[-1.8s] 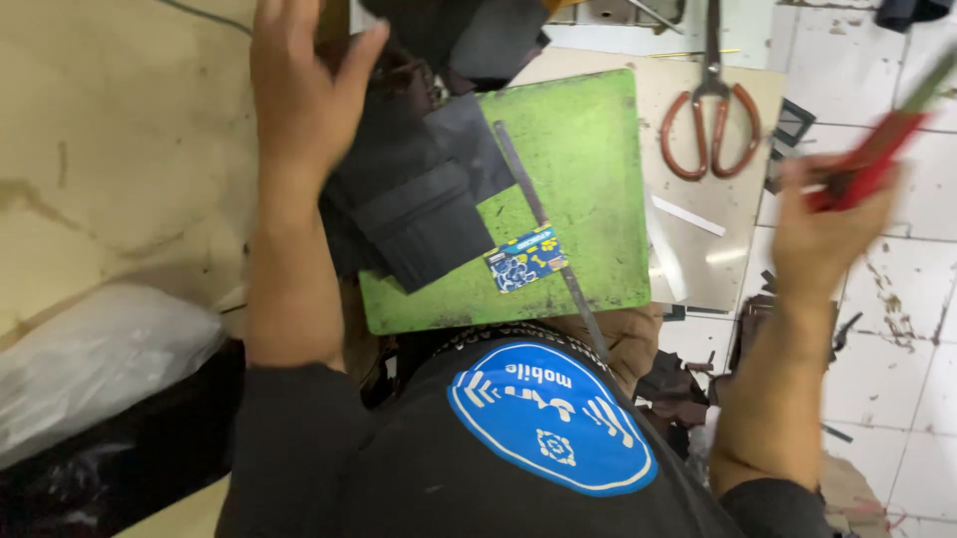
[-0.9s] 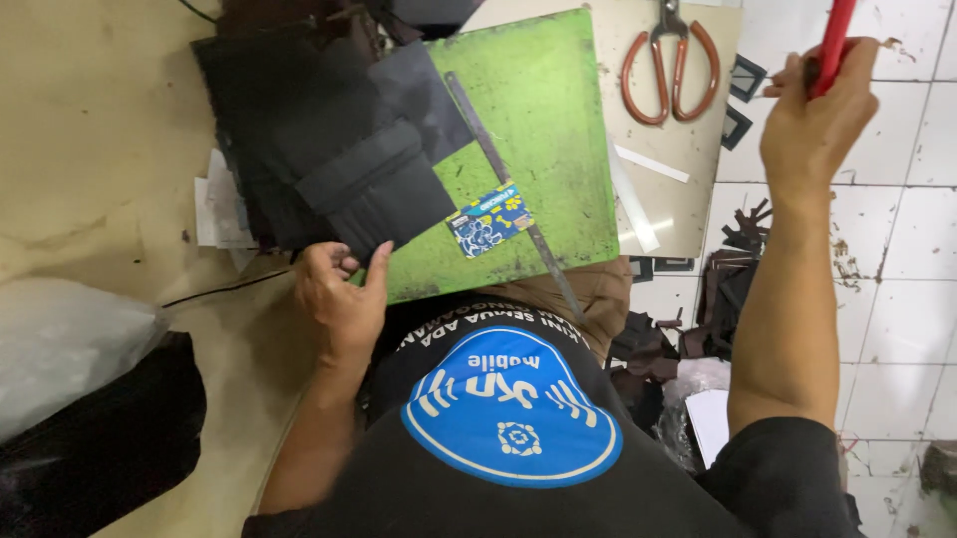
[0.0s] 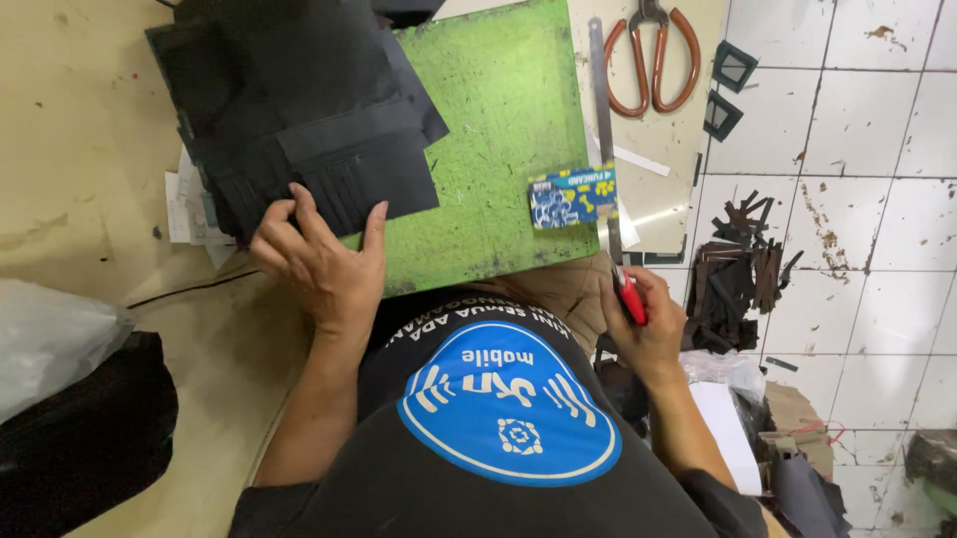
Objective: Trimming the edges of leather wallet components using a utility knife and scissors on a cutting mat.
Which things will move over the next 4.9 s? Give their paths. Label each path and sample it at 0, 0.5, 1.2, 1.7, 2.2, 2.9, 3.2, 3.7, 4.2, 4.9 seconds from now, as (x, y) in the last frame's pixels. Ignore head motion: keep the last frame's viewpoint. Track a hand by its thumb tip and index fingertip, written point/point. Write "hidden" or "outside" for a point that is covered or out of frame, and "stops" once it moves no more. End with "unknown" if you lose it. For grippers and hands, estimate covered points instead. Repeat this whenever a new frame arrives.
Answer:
red utility knife: (630, 294) (597, 308) (701, 333) (611, 306) (583, 289) (568, 284) (568, 285) (567, 286) (561, 285) (556, 281)
metal ruler with blue card attached: (606, 164) (583, 195) (722, 180) (608, 155) (566, 137) (552, 138) stops
black leather wallet panel with card slots: (347, 142) (364, 128) (510, 176) (508, 160) (504, 169) stops
left hand: (382, 204)/(299, 189) (379, 214)/(324, 204) (555, 110)/(549, 86) (541, 77)/(544, 35) (528, 105)/(532, 42) (534, 133)/(545, 91) stops
right hand: (606, 286)/(621, 269) (578, 313)/(604, 268) (665, 307)/(701, 284) (588, 293)/(614, 261) (563, 284)/(585, 246) (549, 273)/(568, 242) (551, 277)/(568, 243) (549, 278)/(567, 245) (552, 286)/(569, 247) (550, 287)/(567, 247)

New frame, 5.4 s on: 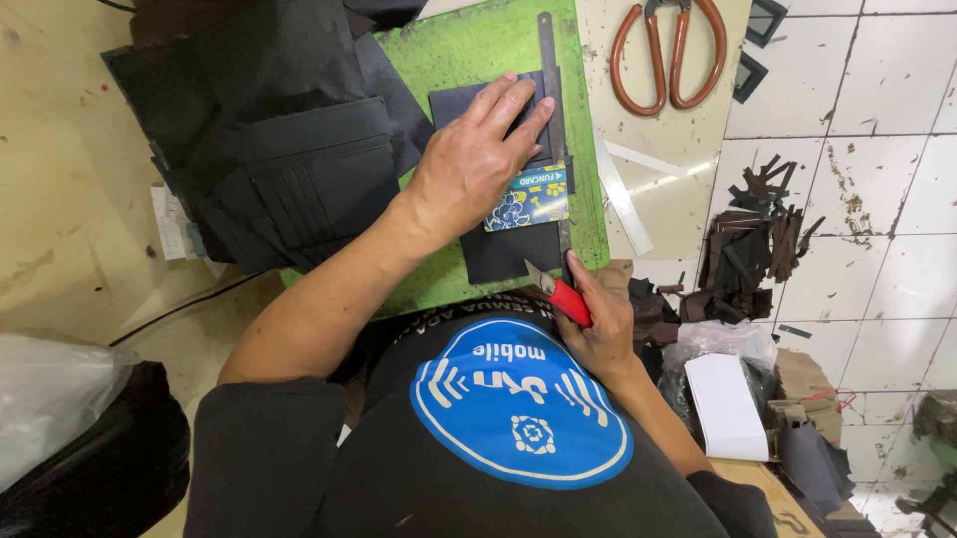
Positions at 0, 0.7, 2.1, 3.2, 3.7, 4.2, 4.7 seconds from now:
red utility knife: (564, 296) (557, 293) (644, 269) (582, 122) (605, 253) (597, 126) (589, 152)
metal ruler with blue card attached: (558, 157) (559, 158) (566, 160) (564, 159) (574, 170) (567, 166) (569, 162)
left hand: (535, 142)/(550, 100) (540, 147)/(550, 99) (559, 183)/(553, 100) stops
right hand: (557, 299)/(575, 260) (565, 301)/(573, 260) (603, 275)/(627, 242) (575, 188)/(594, 126) (594, 319)/(615, 262) (585, 186)/(608, 122) (578, 213)/(596, 147)

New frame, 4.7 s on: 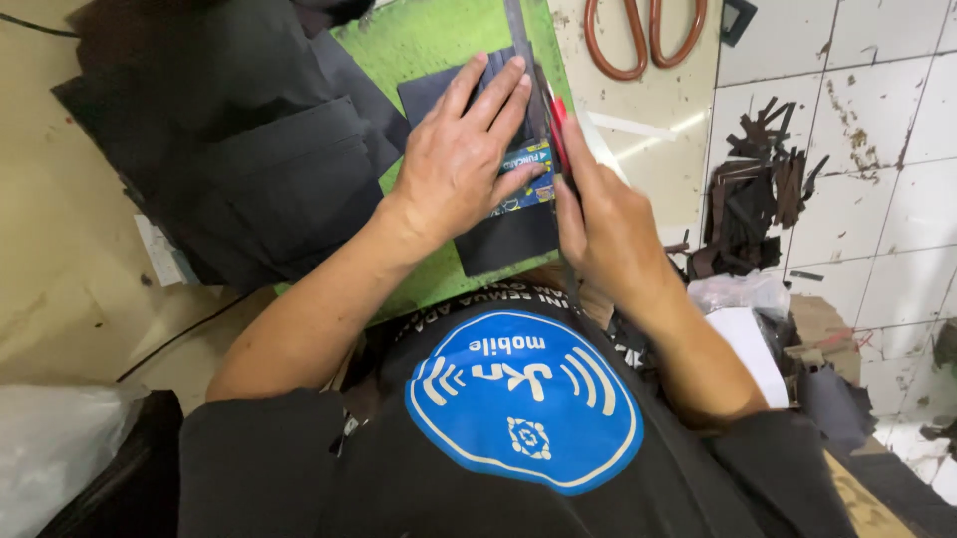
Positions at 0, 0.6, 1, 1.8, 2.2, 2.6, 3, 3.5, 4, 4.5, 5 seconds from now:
red utility knife: (559, 131) (596, 256) (691, 271) (532, 239) stops
metal ruler with blue card attached: (543, 142) (550, 159) (666, 132) (483, 128) stops
scissors with red-brown handles: (644, 18) (644, 18) (644, 18) (644, 18) (644, 18) (663, 12) (604, 338) (582, 390) (581, 371) (572, 359) (582, 326)
black leather wallet panel with card slots: (486, 161) (497, 161) (496, 188) (519, 263) (523, 252) (502, 262) (505, 291) (503, 328) (503, 321) (499, 315) (484, 294)
left hand: (544, 166)/(527, 78) (518, 140)/(487, 45) (475, 134)/(454, 116) (429, 224)/(417, 186) (451, 220)/(436, 191) (465, 226)/(469, 163) (486, 222)/(515, 145) (496, 263)/(532, 198) (491, 261)/(520, 202) (487, 255)/(516, 198) (451, 238)/(475, 168)
right hand: (560, 193)/(570, 122) (551, 276)/(605, 228) (639, 251)/(705, 234) (537, 191)/(545, 150) (636, 21)/outside (643, 21)/outside (563, 314)/(560, 275) (554, 329)/(542, 302) (555, 321)/(544, 293) (551, 308)/(545, 291) (562, 301)/(568, 280)

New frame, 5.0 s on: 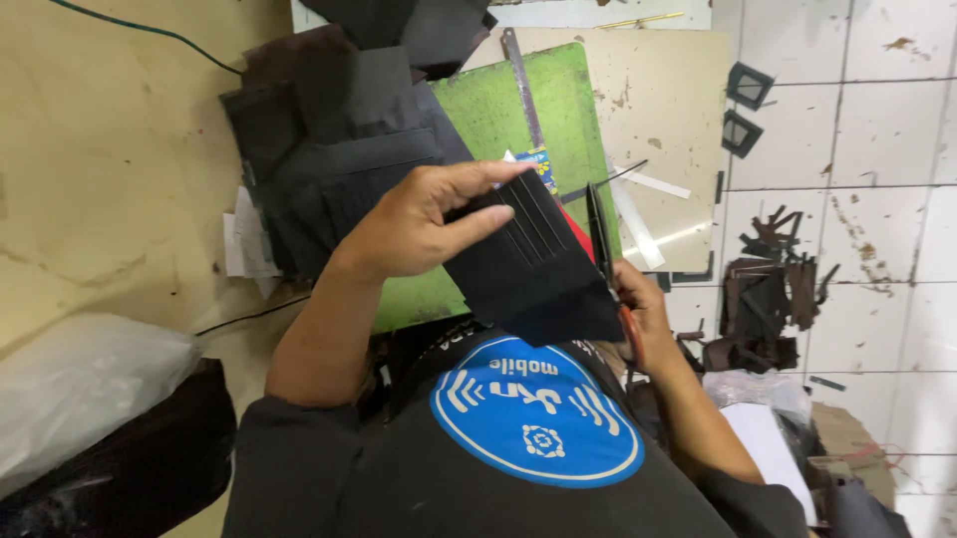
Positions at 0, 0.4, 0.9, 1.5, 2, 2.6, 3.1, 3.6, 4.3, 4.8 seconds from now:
scissors with red-brown handles: (612, 287) (605, 301) (600, 311) (597, 312) (595, 315) (593, 314) stops
black leather wallet panel with card slots: (531, 265) (516, 260) (511, 267) (510, 269) (510, 269) (513, 282) (511, 281) (511, 279) (511, 285) (514, 287)
left hand: (511, 215)/(537, 162) (494, 206)/(515, 150) (504, 213)/(526, 166) (500, 217)/(523, 175) (497, 219)/(522, 176) (503, 230)/(526, 189) (501, 230)/(523, 189) (502, 234)/(525, 194) (506, 245)/(528, 207) (509, 247)/(530, 210)
right hand: (589, 305)/(594, 294) (580, 322)/(585, 305) (575, 316)/(582, 311) (576, 314)/(581, 312) (575, 315)/(578, 311) (570, 316)/(576, 308) (569, 314)/(573, 306) (571, 312)/(571, 304) (566, 310)/(566, 302) (564, 309)/(556, 298)

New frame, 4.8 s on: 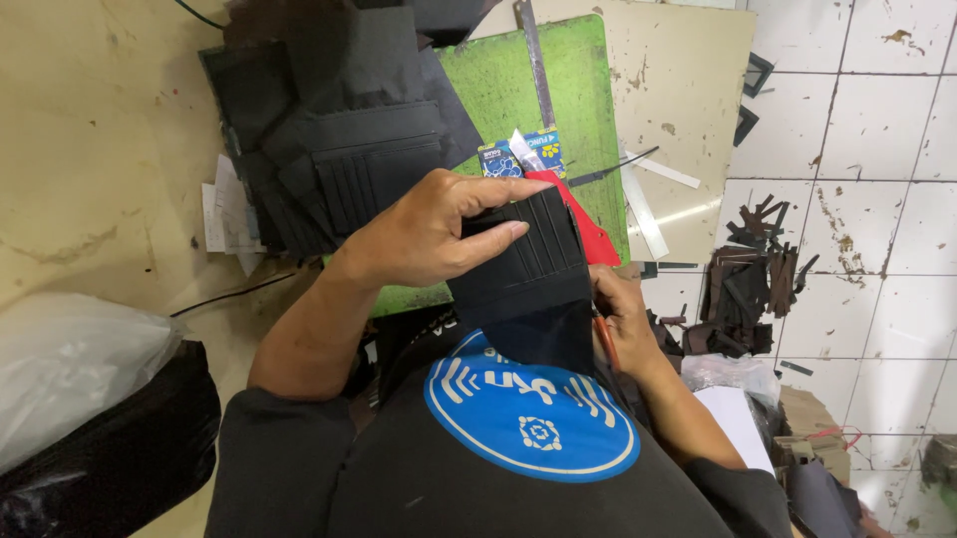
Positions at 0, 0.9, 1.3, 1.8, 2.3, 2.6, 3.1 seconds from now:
scissors with red-brown handles: (597, 308) (593, 309) (590, 306) (711, 141) (684, 42) (671, 34) (671, 34)
black leather wallet panel with card slots: (525, 279) (524, 289) (522, 293) (495, 255) (476, 238) (467, 234) (428, 231)
thin black leather offcut strip: (613, 167) (613, 167) (613, 167) (613, 167) (613, 167) (613, 167) (590, 169)
left hand: (522, 238)/(545, 198) (514, 237)/(538, 196) (507, 238)/(528, 194) (444, 226)/(447, 185) (413, 220)/(404, 184) (405, 213)/(396, 181) (358, 208)/(343, 178)
right hand: (571, 302)/(561, 289) (575, 318)/(566, 293) (574, 309)/(565, 294) (678, 169)/(710, 137) (673, 67)/(691, 24) (663, 70)/(677, 36) (603, 163)/(604, 137)

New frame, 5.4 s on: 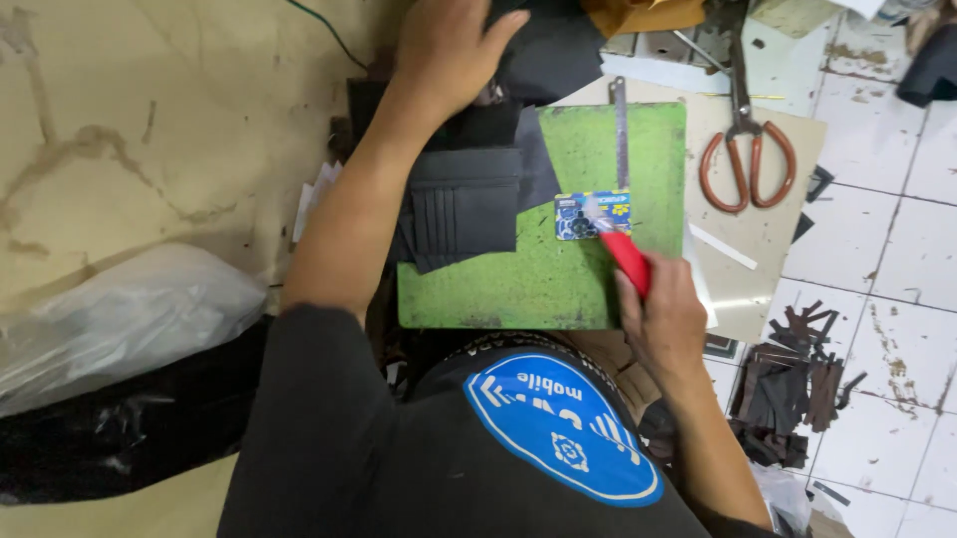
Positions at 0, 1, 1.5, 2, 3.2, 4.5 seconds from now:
red utility knife: (624, 254) (638, 329) (750, 400) (751, 427) (640, 347) (648, 348)
metal ruler with blue card attached: (624, 205) (636, 227) (792, 255) (788, 277) (660, 213) (665, 213)
black leather wallet panel with card slots: (461, 172) (465, 163) (519, 235) (601, 247) (601, 231) (603, 230)
left hand: (505, 23)/outside (469, 225)/(402, 189) (489, 248)/(460, 223) (645, 185)/(652, 170) (627, 205)/(651, 180) (632, 209)/(656, 180)
right hand: (620, 280)/(645, 258) (615, 343)/(641, 333) (719, 368)/(742, 363) (721, 390)/(757, 376) (623, 344)/(649, 315) (628, 345)/(650, 314)

